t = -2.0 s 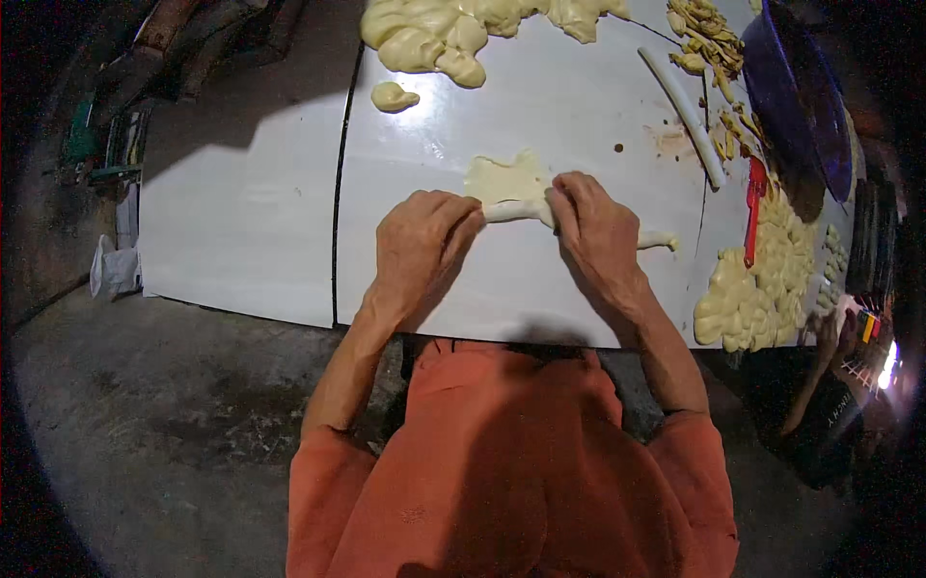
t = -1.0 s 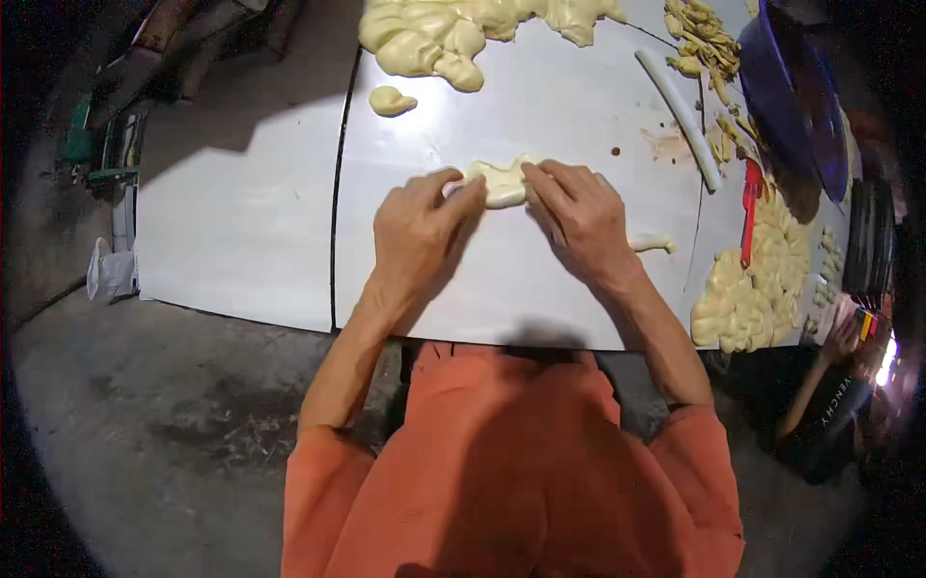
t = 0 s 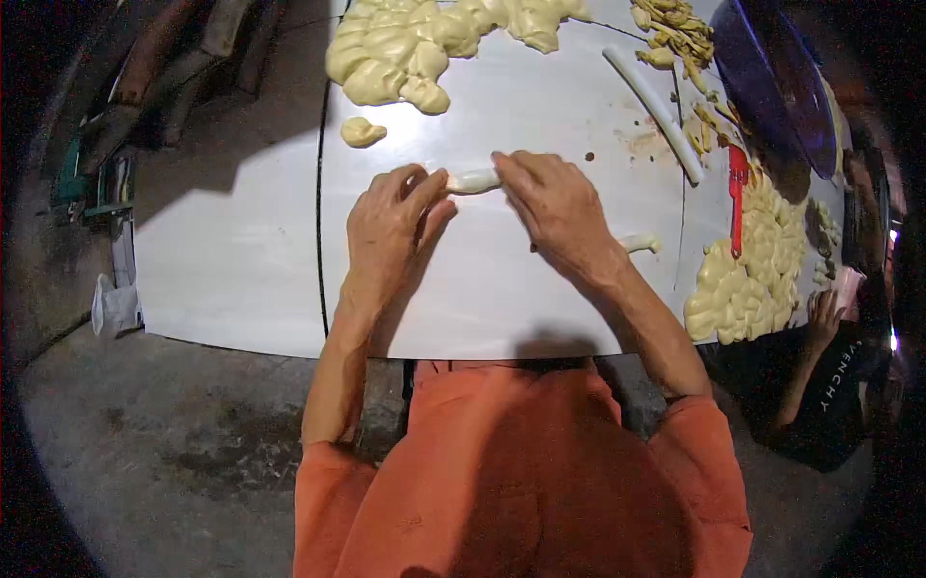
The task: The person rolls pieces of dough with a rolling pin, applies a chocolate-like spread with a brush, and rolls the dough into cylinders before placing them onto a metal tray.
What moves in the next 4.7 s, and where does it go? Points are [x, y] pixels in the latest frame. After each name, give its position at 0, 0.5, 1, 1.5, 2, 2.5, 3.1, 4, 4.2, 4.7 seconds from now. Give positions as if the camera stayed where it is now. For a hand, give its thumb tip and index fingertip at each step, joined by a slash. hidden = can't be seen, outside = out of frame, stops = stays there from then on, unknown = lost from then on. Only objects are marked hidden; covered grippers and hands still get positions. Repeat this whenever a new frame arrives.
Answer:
rolled dough cylinder: [473, 182] [523, 194] [617, 233] [622, 233] [520, 172] [205, 202] [270, 229] [258, 230] [260, 229] [262, 242]
rolled dough cylinder: [632, 244] [625, 246] [617, 247] [622, 242] [528, 187] [211, 212] [275, 239] [262, 240] [265, 239] [266, 252]
left hand: [444, 199]/[439, 171] [487, 202]/[486, 186] [591, 257]/[594, 235] [589, 242]/[590, 241] [465, 225]/[461, 195] [188, 254]/[190, 229] [260, 265]/[252, 231] [251, 262]/[237, 231] [260, 263]/[244, 226] [257, 261]/[254, 238]
right hand: [513, 193]/[497, 158] [565, 201]/[560, 187] [640, 251]/[638, 222] [652, 244]/[647, 224] [570, 174]/[563, 144] [237, 174]/[235, 155] [301, 230]/[285, 206] [287, 215]/[280, 199] [284, 224]/[274, 202] [284, 226]/[281, 219]

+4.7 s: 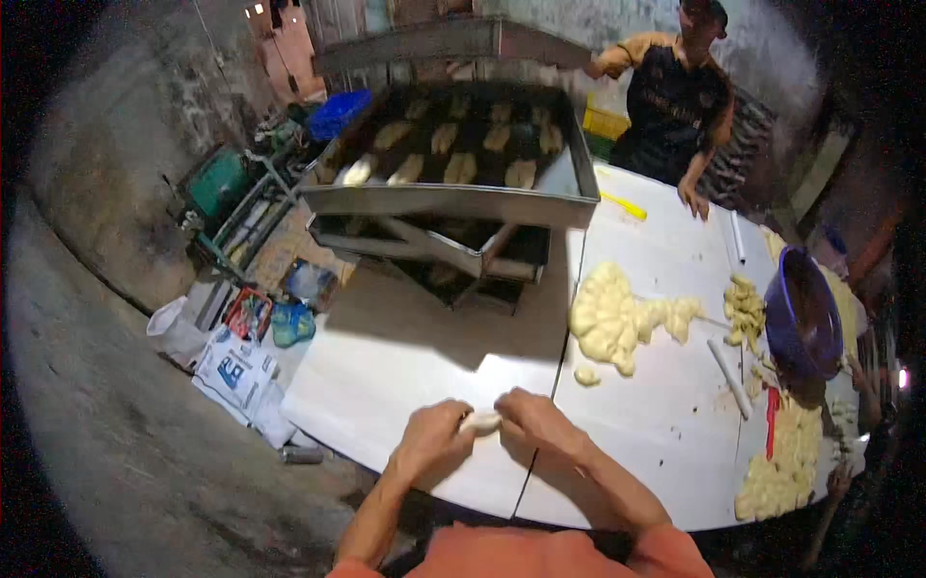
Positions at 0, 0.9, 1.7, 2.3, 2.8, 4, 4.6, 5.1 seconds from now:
rolled dough cylinder: [483, 419] [506, 126] [498, 441] [488, 441] [486, 443] [498, 399] [546, 117] hidden
rolled dough cylinder: [485, 428] [509, 133] [501, 449] [493, 447] [489, 452] [500, 409] [550, 133] hidden
left hand: [477, 431]/[472, 413] [507, 145]/[478, 139] [485, 465]/[480, 442] [494, 460]/[482, 431] [487, 466]/[474, 431] [487, 420]/[478, 395] [564, 107]/[523, 110] [547, 132]/[527, 117]
right hand: [512, 416]/[507, 410] [516, 122]/[515, 117] [524, 439]/[514, 427] [510, 438]/[503, 426] [510, 440]/[501, 424] [532, 402]/[521, 386] [556, 105]/[538, 91] [547, 108]/[549, 104]

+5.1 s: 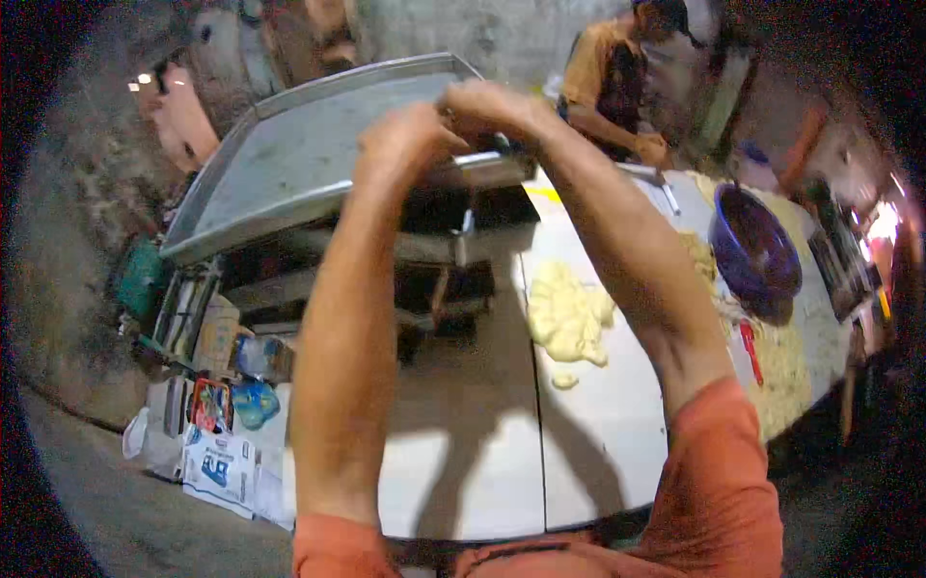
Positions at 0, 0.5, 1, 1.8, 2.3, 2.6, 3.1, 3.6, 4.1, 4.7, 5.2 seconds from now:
piece of dough: hidden hidden [634, 280] [648, 284] [687, 366] [640, 447] [628, 448] [637, 447] [630, 448] [625, 454] [617, 459]
left hand: [461, 164]/[436, 151] [498, 335]/[496, 325] [613, 395]/[597, 386] [633, 297]/[634, 286] [646, 319]/[635, 296] [637, 426]/[632, 429] [630, 451]/[619, 436] [632, 448]/[626, 439] [630, 453]/[620, 438] [617, 461]/[601, 458] [597, 470]/[582, 464]
right hand: [454, 136]/[455, 129] [620, 333]/[622, 316] [640, 290]/[640, 276] [648, 287]/[643, 284] [693, 360]/[684, 351] [642, 430]/[632, 436] [635, 445]/[636, 435] [656, 432]/[653, 433] [768, 500]/[762, 500] [643, 463]/[653, 428] [742, 343]/[746, 329]

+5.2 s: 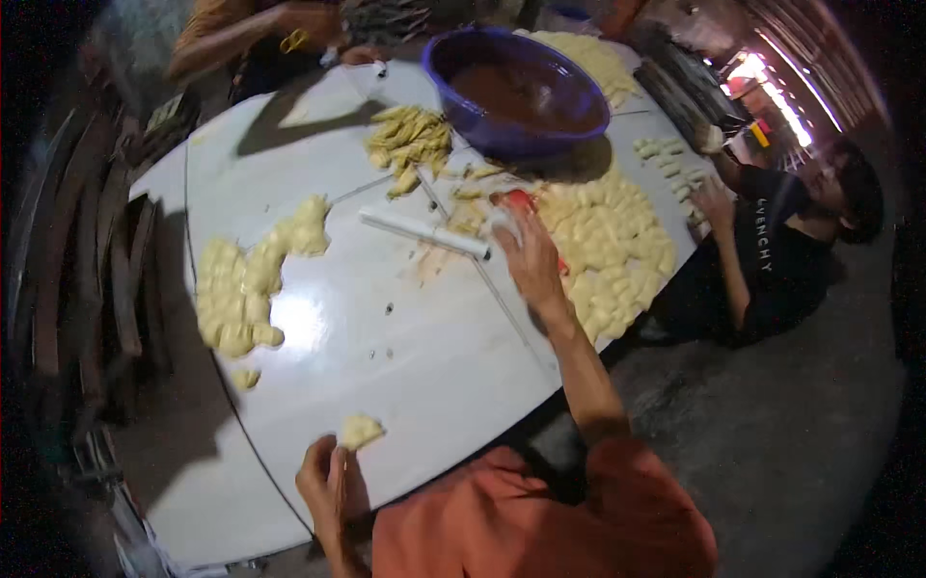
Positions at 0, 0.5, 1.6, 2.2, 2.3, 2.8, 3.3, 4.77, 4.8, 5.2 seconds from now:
piece of dough: [362, 431] [362, 431] [370, 413] [352, 411] stops
white rolling pin: [427, 234] [427, 234] [427, 234] [364, 412] [373, 418] [326, 375] [375, 422] [406, 272] [409, 265] [435, 224]
left hand: [339, 449]/[330, 442] [354, 453]/[335, 440] [403, 448]/[360, 412] [381, 453]/[329, 432] [374, 442]/[331, 420] [300, 349]/[263, 321] [363, 428]/[328, 400] [278, 367]/[254, 345] [282, 359]/[261, 338] [312, 255]/[294, 230]
right hand: [493, 229]/[503, 203] [416, 301]/[418, 267] [433, 294]/[430, 259] [415, 391]/[393, 367] [409, 413]/[383, 385] [334, 346]/[319, 309] [401, 423]/[371, 391] [413, 293]/[413, 268] [415, 283]/[417, 258] [342, 209]/[347, 188]

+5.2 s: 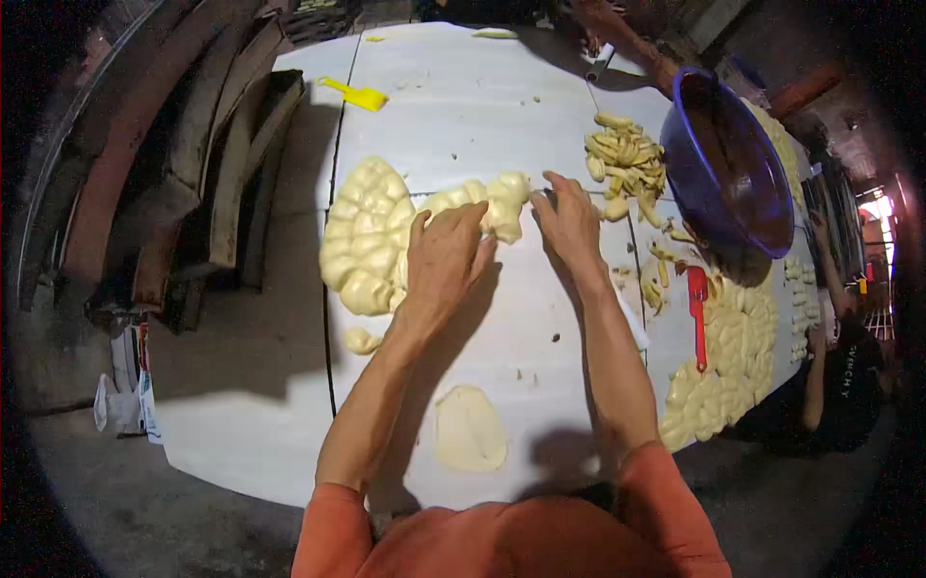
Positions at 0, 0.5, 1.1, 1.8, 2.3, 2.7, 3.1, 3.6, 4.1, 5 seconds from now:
piece of dough: [511, 188] [527, 192] [622, 187] [570, 411] [572, 403] stops
white rolling pin: [627, 315] [627, 315] [627, 315] [627, 315] [627, 315] [595, 308] [570, 406] [561, 362] [577, 422] [564, 360]
left hand: [484, 243]/[474, 204] [510, 213]/[505, 179] [516, 203]/[514, 170] [550, 417]/[551, 385] [578, 443]/[566, 402] [568, 450]/[551, 422] [546, 412]/[519, 378] [534, 330]/[503, 285] [553, 409]/[535, 373] [523, 302]/[497, 266]
right hand: [528, 200]/[539, 177] [537, 192]/[531, 183] [612, 203]/[606, 187] [569, 417]/[579, 380] [608, 361]/[618, 329] [619, 326]/[618, 298] [580, 393]/[576, 357] [576, 367]/[567, 321] [584, 418]/[580, 384] [569, 303]/[573, 266]

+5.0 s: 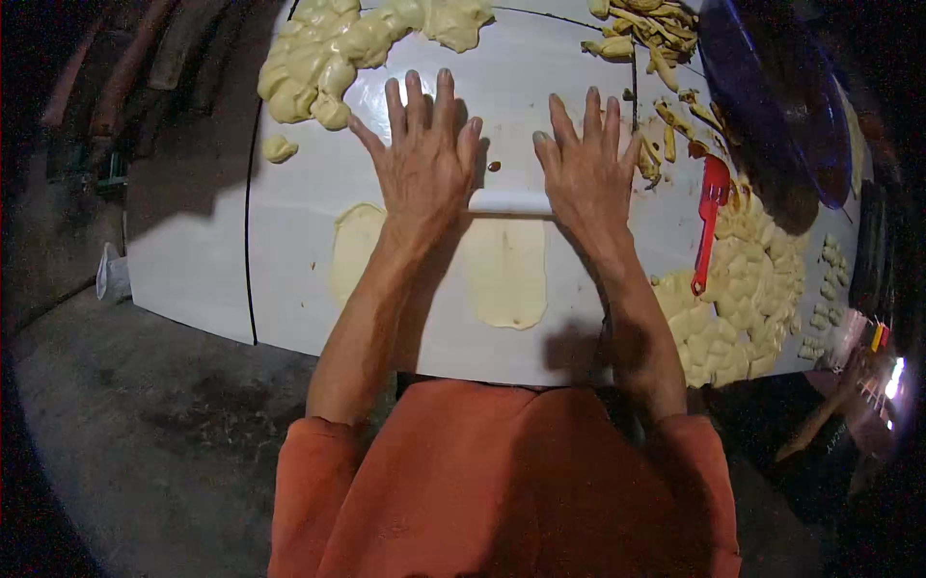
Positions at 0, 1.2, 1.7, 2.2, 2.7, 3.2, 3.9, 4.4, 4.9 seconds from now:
white rolling pin: [509, 204] [591, 190] stops
red spatula: [709, 220] [777, 203] [762, 108] [775, 124] [762, 154] [553, 274] [540, 283] [663, 224] [766, 121]
left hand: [471, 123]/[443, 76] [475, 321]/[452, 274] [471, 334]/[467, 304] [471, 339]/[470, 313] [479, 330]/[479, 310] [489, 336]/[486, 313] [467, 324]/[463, 302] [456, 324]/[456, 307] [464, 336]/[468, 320]
right hand: [538, 143]/[551, 100] [767, 223]/[767, 206] [750, 119]/[746, 104] [773, 126]/[764, 119] [762, 162]/[747, 146] [581, 289]/[574, 267] [556, 286]/[548, 266] [656, 232]/[647, 209] [767, 121]/[769, 115]

